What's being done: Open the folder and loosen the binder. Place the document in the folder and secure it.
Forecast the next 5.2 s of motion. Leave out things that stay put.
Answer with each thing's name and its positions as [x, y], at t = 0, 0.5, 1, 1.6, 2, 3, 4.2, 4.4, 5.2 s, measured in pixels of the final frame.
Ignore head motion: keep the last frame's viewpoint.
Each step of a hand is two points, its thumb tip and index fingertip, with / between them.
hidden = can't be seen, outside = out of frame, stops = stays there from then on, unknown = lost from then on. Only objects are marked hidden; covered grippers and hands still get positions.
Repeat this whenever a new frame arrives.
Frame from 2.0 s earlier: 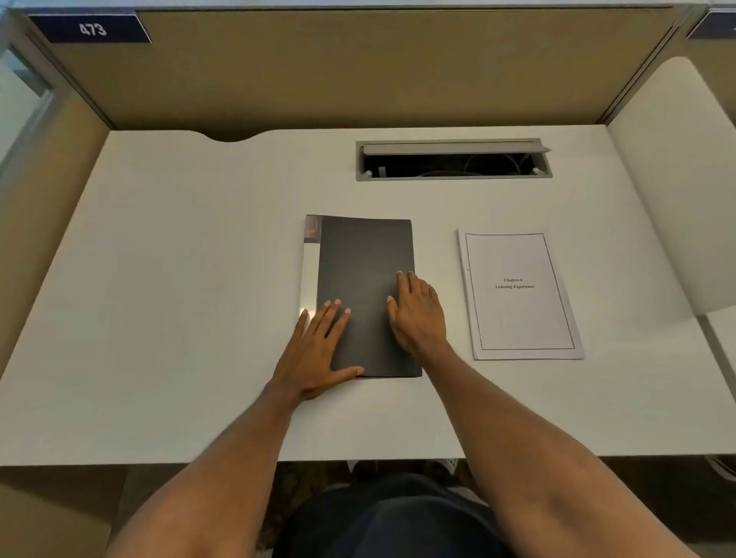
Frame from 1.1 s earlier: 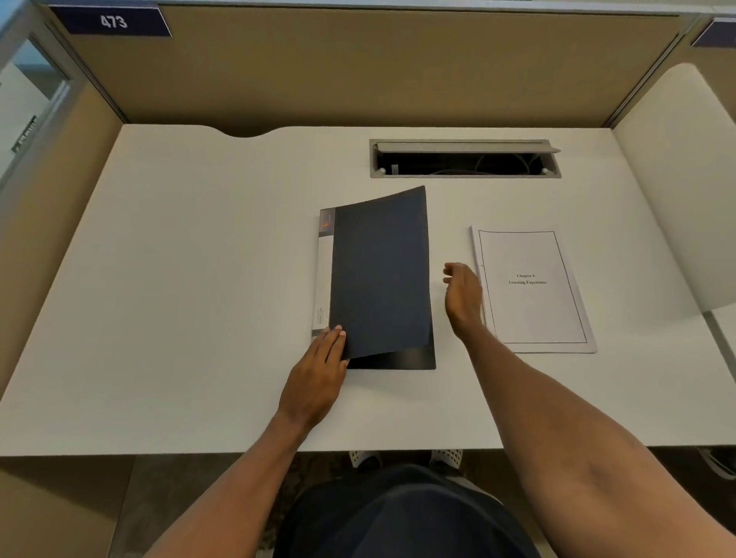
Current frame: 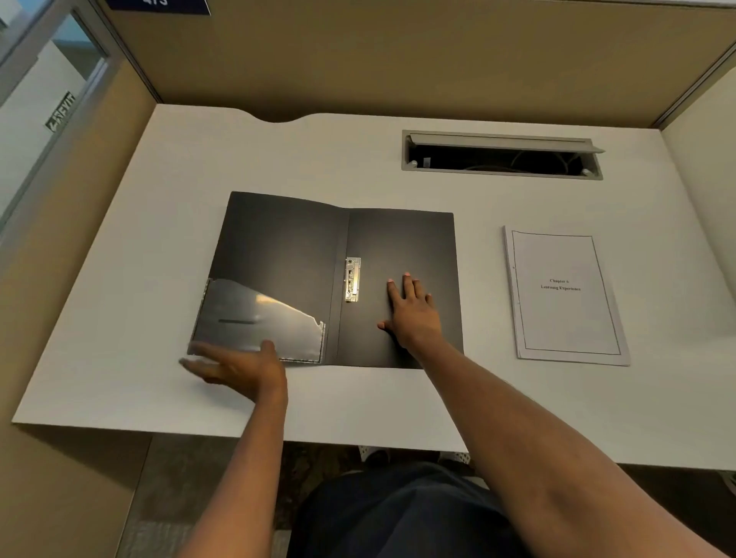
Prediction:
left hand: [269, 342]/[196, 343] [357, 305]/[318, 271] [364, 313]/[321, 272] [352, 301]/[321, 274] [352, 299]/[321, 274] [365, 313]/[322, 273] [371, 276]/[346, 256] [411, 274]/[389, 253] [539, 290]/[512, 279]
right hand: [380, 321]/[394, 278] [380, 321]/[394, 277] [379, 320]/[393, 276] [345, 288]/[378, 268] [346, 289]/[375, 269] [358, 240]/[348, 237] [391, 246]/[395, 236] [439, 255]/[444, 244] [613, 292]/[621, 280]

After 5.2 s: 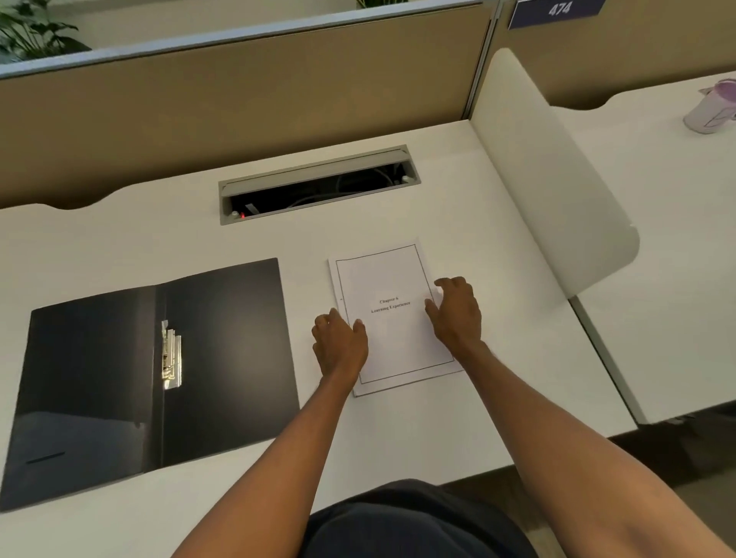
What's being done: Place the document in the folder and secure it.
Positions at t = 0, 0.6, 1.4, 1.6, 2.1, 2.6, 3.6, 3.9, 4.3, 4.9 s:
white printed document: [393, 315] [390, 313] [390, 314] [390, 314] [361, 314] [259, 346] [231, 349] [231, 353] stops
left hand: [356, 322]/[336, 315] [366, 318]/[341, 319] [347, 329]/[344, 325] [346, 327]/[343, 324] [309, 331]/[306, 326] [201, 363]/[201, 355] [170, 389]/[160, 346] [148, 369]/[157, 347] [146, 307]/[161, 296] [161, 300]/[168, 305]
right hand: [430, 301]/[439, 285] [423, 318]/[437, 305] [423, 316]/[438, 304] [423, 315]/[438, 303] [403, 307]/[417, 320] [303, 336]/[313, 346] [268, 344]/[278, 347] [265, 347]/[280, 355] [258, 339]/[277, 330] [262, 347]/[277, 336]

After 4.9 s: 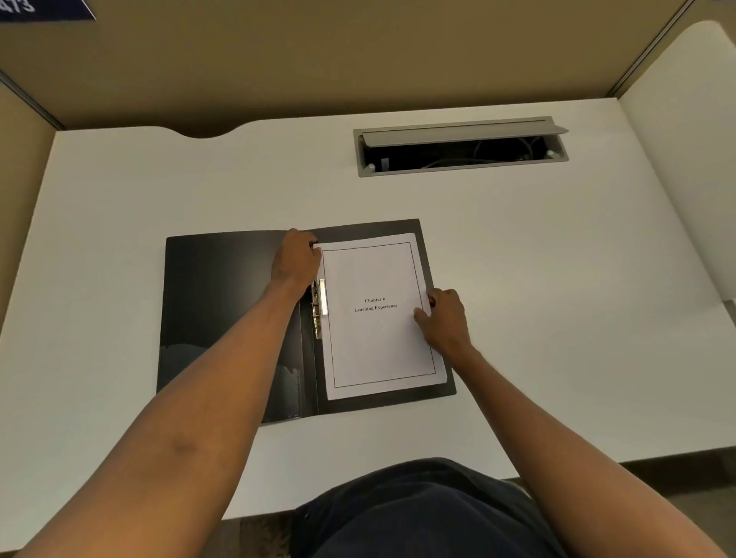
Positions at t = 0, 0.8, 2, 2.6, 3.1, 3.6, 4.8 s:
left hand: [312, 247]/[316, 253] [339, 242]/[351, 229] [300, 239]/[300, 236] [313, 242]/[313, 241] [311, 244]/[311, 241] [310, 240]/[306, 247] [304, 306]/[303, 306]
right hand: [419, 309]/[428, 300] [401, 406]/[398, 396] [423, 299]/[437, 281] [411, 301]/[420, 276] [403, 320]/[416, 283] stops

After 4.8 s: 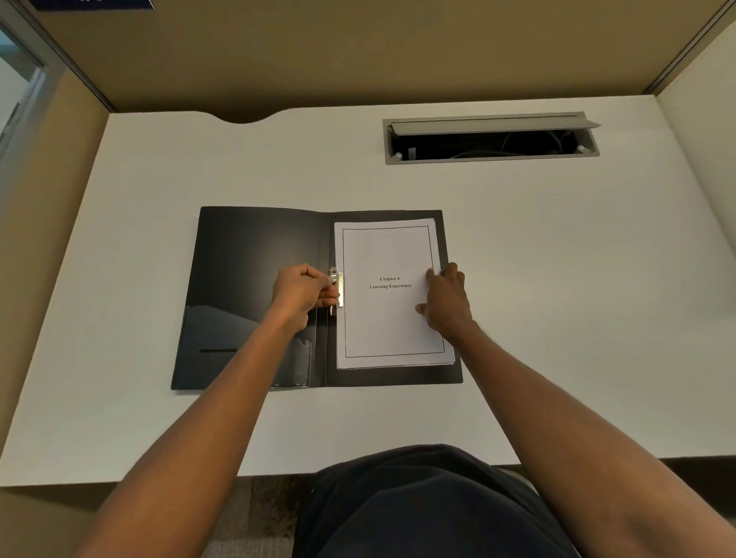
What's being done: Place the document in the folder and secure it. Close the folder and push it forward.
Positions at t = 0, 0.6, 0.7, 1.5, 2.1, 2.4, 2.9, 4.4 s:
black clip folder: [319, 297] [321, 297] [321, 298] [321, 297] [321, 299] [321, 299] [324, 298] [408, 294]
left hand: [326, 282]/[326, 281] [335, 306]/[321, 315] [336, 307]/[321, 318] [337, 309]/[321, 319] [327, 300]/[319, 310] [289, 284]/[285, 290] [220, 275]/[192, 276] [394, 289]/[394, 256]
right hand: [419, 305]/[434, 271] [420, 305]/[433, 272] [419, 305]/[434, 272] [419, 305]/[434, 270] [418, 304]/[436, 271] [400, 311]/[418, 276] [365, 344]/[372, 304] [451, 250]/[457, 223]

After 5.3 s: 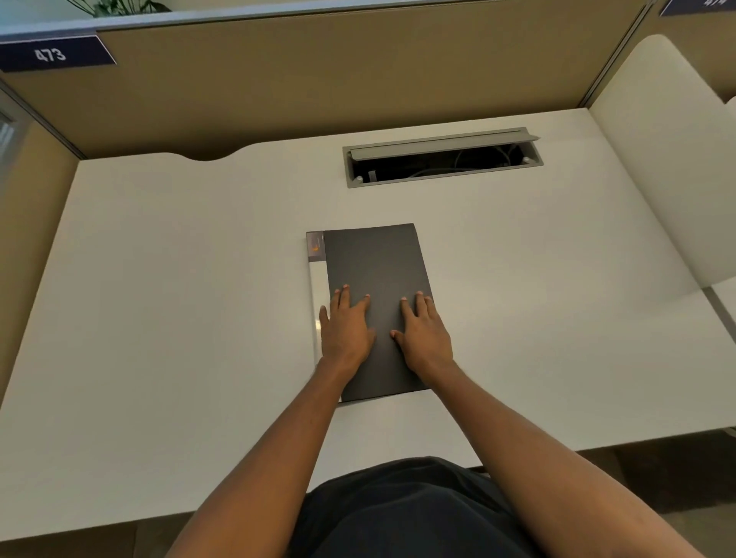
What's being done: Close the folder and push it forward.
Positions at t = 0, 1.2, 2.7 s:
black clip folder: [371, 309] [369, 308] [292, 205]
left hand: [373, 326]/[363, 291] [316, 300]/[306, 289] [248, 194]/[242, 199]
right hand: [393, 329]/[408, 296] [405, 309]/[427, 291] [321, 202]/[337, 194]

